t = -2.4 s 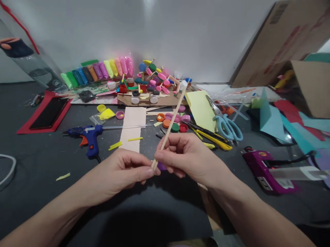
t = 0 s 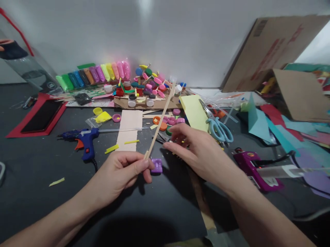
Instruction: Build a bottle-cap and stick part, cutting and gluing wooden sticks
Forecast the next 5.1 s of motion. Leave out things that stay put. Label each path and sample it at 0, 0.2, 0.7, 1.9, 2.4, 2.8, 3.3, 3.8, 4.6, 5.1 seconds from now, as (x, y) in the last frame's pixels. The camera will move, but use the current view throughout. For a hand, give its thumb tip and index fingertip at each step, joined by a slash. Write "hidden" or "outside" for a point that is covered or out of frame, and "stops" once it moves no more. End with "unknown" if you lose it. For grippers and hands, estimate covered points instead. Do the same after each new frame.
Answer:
long wooden stick: (161, 121) (162, 117) (161, 109) (158, 122) (160, 123) (162, 122) (163, 119) (161, 118) stops
black and yellow snips: (173, 145) (178, 150) (185, 151) (182, 171) (182, 171) (183, 171) (176, 167) (175, 167) (172, 166) (171, 167)
bunch of short wooden stick pieces: (146, 156) (145, 155) (142, 151) (141, 156) (142, 156) (142, 153) (137, 148) (136, 147) (133, 144) (134, 145)
left hand: (152, 159)/(151, 175) (151, 158)/(150, 177) (147, 154)/(148, 171) (147, 157)/(150, 173) (147, 157)/(150, 175) (148, 154)/(145, 179) (144, 149)/(139, 172) (144, 147)/(135, 170) (141, 145)/(136, 159) (142, 146)/(137, 159)
right hand: (164, 146)/(168, 140) (183, 164)/(185, 147) (196, 163)/(184, 145) (194, 183)/(169, 162) (192, 184)/(170, 164) (192, 186)/(170, 166) (182, 182)/(166, 160) (180, 181)/(166, 158) (174, 181)/(163, 159) (177, 180)/(163, 165)

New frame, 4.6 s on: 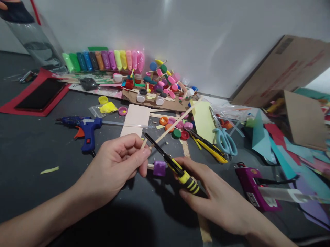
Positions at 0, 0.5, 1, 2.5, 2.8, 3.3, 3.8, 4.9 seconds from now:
long wooden stick: (178, 121) (179, 124) (179, 126) (179, 127) (179, 124) (186, 135) (177, 150) hidden
black and yellow snips: (180, 174) (179, 174) (178, 175) (177, 176) (181, 176) (193, 159) (208, 159) (208, 159)
bunch of short wooden stick pieces: (144, 144) (145, 145) (143, 145) (143, 146) (141, 142) hidden hidden (153, 146)
left hand: (153, 146)/(145, 161) (154, 148)/(146, 162) (152, 147)/(146, 163) (153, 146)/(149, 159) (150, 144)/(144, 158) (150, 151)/(145, 166) (148, 155)/(144, 165) (154, 145)/(150, 155)
right hand: (181, 190)/(169, 164) (183, 189)/(169, 170) (179, 190)/(168, 165) (181, 190)/(167, 175) (183, 188)/(172, 164) (196, 168)/(195, 154) (161, 151)/(157, 158) (179, 132)/(174, 135)

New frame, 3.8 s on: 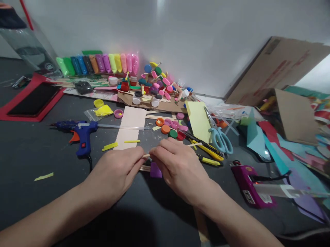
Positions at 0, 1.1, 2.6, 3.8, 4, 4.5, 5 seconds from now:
long wooden stick: (173, 150) hidden (191, 131) stops
black and yellow snips: (202, 158) (202, 158) (188, 160) (170, 165) (171, 165) stops
bunch of short wooden stick pieces: hidden (148, 148) (142, 145) hidden hidden hidden hidden
left hand: (143, 157)/(140, 168) (148, 147)/(145, 157) (145, 141)/(145, 148) (150, 150)/(140, 156) (150, 148)/(146, 154) (151, 150)/(144, 158) (147, 151)/(146, 159)
right hand: (156, 153)/(152, 159) (175, 133)/(170, 136) (188, 170)/(180, 144) (174, 172)/(165, 155) (172, 172)/(165, 154) (176, 174)/(166, 156) (174, 175)/(165, 155)

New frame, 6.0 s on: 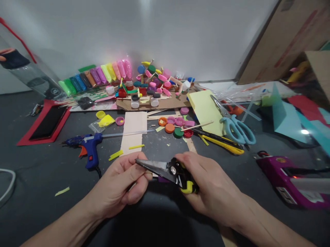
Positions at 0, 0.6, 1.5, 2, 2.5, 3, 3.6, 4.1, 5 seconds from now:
left hand: (147, 159)/(146, 176) (146, 158)/(145, 173) (149, 158)/(149, 173) (148, 159)/(144, 170) (147, 159)/(142, 164) (145, 158)/(145, 167) (147, 159)/(146, 172) (146, 163)/(142, 167) (153, 161)/(147, 160)

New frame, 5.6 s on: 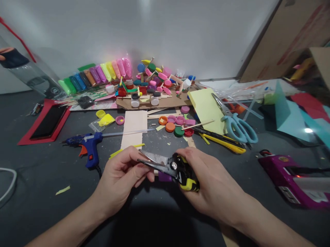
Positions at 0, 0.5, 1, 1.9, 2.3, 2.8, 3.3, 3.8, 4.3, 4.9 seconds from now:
black and yellow snips: (179, 171) (180, 171) (180, 174) (182, 175) (185, 164) (185, 161) (178, 175) (179, 174) (188, 149) (193, 151)
bunch of short wooden stick pieces: hidden hidden hidden hidden (148, 158) (137, 158) (145, 163) (137, 169) (131, 174) (141, 183)
left hand: (153, 162)/(147, 168) (152, 162)/(147, 173) (151, 163)/(148, 170) (149, 163)/(150, 171) (147, 157)/(152, 162) (142, 149)/(141, 160) (144, 157)/(139, 164) (149, 163)/(142, 168) (138, 152)/(139, 154) (139, 151)/(158, 150)
right hand: (184, 175)/(173, 159) (188, 176)/(176, 164) (186, 180)/(173, 162) (188, 178)/(175, 163) (183, 169)/(177, 155) (182, 167)/(177, 153) (183, 179)/(172, 160) (190, 179)/(176, 164) (188, 157)/(189, 140) (159, 176)/(153, 174)

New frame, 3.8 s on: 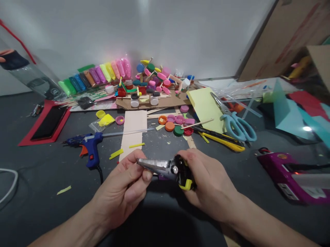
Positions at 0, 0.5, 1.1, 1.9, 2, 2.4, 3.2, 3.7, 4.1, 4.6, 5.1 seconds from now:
black and yellow snips: (179, 172) (188, 147) (193, 149) stops
bunch of short wooden stick pieces: (138, 167) (132, 172) (141, 181) (137, 192) (139, 195) (140, 193) (150, 172) (153, 179) (155, 175) (156, 178) (159, 184)
left hand: (149, 161)/(142, 166) (138, 151)/(139, 153) (139, 150)/(158, 149) (143, 151)/(161, 162) (144, 151)/(163, 163) (139, 148)/(166, 155) (153, 161)/(150, 169) (163, 176)/(155, 177) (162, 176)/(160, 174) (163, 172)/(161, 185) (165, 179)/(161, 199)
right hand: (190, 177)/(176, 162) (188, 156)/(188, 139) (159, 174)/(153, 172) (146, 189)/(145, 190) (146, 189)/(150, 194) (146, 187)/(149, 189) (151, 184)/(153, 186) (154, 190)/(154, 193) (153, 185)/(157, 200) (151, 194)/(148, 161) (153, 197)/(145, 171)

